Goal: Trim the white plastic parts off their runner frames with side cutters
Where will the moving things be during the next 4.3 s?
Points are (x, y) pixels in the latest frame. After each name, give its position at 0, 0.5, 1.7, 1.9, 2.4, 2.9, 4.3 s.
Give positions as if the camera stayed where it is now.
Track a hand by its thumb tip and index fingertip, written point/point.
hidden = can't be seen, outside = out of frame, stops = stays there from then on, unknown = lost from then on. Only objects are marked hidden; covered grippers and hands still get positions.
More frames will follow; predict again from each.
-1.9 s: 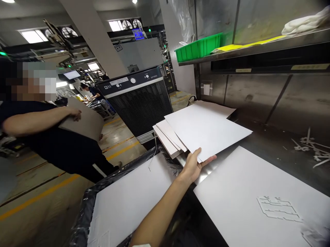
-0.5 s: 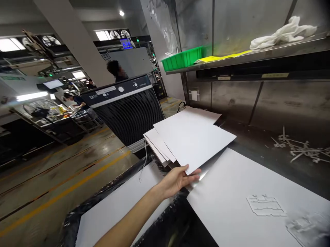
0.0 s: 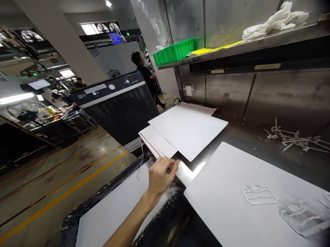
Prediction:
single white plastic frame with runner: hidden (299, 207) (301, 180) (301, 181) (299, 184) (280, 169) (305, 188)
left hand: (181, 165)/(178, 166) (176, 158)/(176, 155) (291, 152)/(313, 163) (290, 151)/(317, 163) (324, 196)/(307, 182) (285, 152)/(314, 172) outside

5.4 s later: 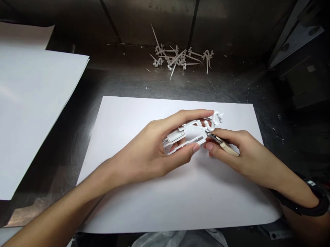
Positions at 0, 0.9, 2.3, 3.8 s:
single white plastic frame with runner: (185, 137) (185, 139) (188, 145) (188, 145)
side cutters with cream handles: (221, 142) (221, 145) (217, 149) (230, 138)
left hand: (201, 150)/(216, 117) (205, 151)/(217, 118) (205, 154)/(218, 131) (202, 152)/(213, 134)
right hand: (206, 144)/(213, 153) (206, 147)/(216, 160) (202, 150)/(222, 162) (208, 138)/(212, 126)

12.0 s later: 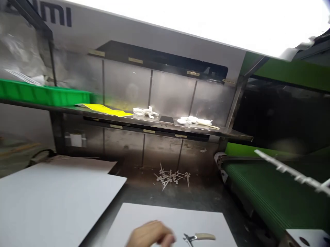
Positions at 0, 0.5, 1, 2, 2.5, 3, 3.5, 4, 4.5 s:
side cutters with cream handles: (196, 238) (196, 238) (196, 238) (196, 238) (196, 238) (196, 238) (202, 245) (199, 206) (203, 209)
pair of white plastic frames on a runner: hidden (185, 219) (176, 224) (178, 209) (176, 205) (171, 204) (164, 206) (172, 206) (173, 206)

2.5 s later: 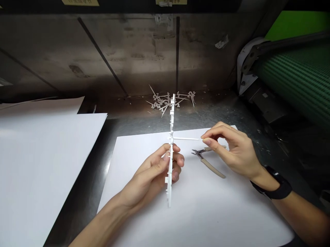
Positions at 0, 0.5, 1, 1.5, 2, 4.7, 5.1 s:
side cutters with cream handles: (206, 158) (206, 158) (206, 157) (209, 133) (220, 138) (241, 126) (246, 126)
pair of white plastic frames on a runner: (172, 139) (162, 139) (154, 140) (166, 139) (166, 140) (195, 156) (169, 139)
left hand: (172, 154)/(179, 154) (173, 152)/(173, 148) (173, 149)/(174, 144) (177, 154)/(179, 147) (155, 143)/(182, 146) (198, 185)/(186, 162) (163, 148)/(179, 148)
right hand: (206, 138)/(206, 141) (204, 137)/(207, 146) (211, 165)/(216, 154) (220, 127)/(209, 136) (207, 139)/(216, 151) (223, 126)/(226, 140) (228, 125)/(228, 136)

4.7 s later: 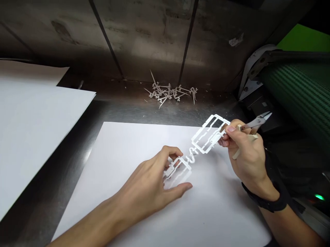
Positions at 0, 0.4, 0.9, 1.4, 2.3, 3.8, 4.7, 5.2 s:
side cutters with cream handles: (251, 128) (260, 128) (242, 132) (243, 132) (245, 132) (201, 157) (201, 166) (201, 172)
pair of white plastic frames on a runner: (192, 154) (166, 132) (156, 124) (166, 134) (181, 151) (175, 141) (188, 150) (190, 155)
left hand: (192, 186)/(180, 160) (159, 140)/(175, 143) (145, 130)/(173, 131) (154, 136)/(181, 145) (167, 148)/(193, 172) (181, 162)/(170, 133) (187, 173)/(189, 150) (187, 177)/(193, 152)
right hand: (227, 127)/(227, 142) (233, 126)/(232, 137) (216, 131)/(216, 131) unknown

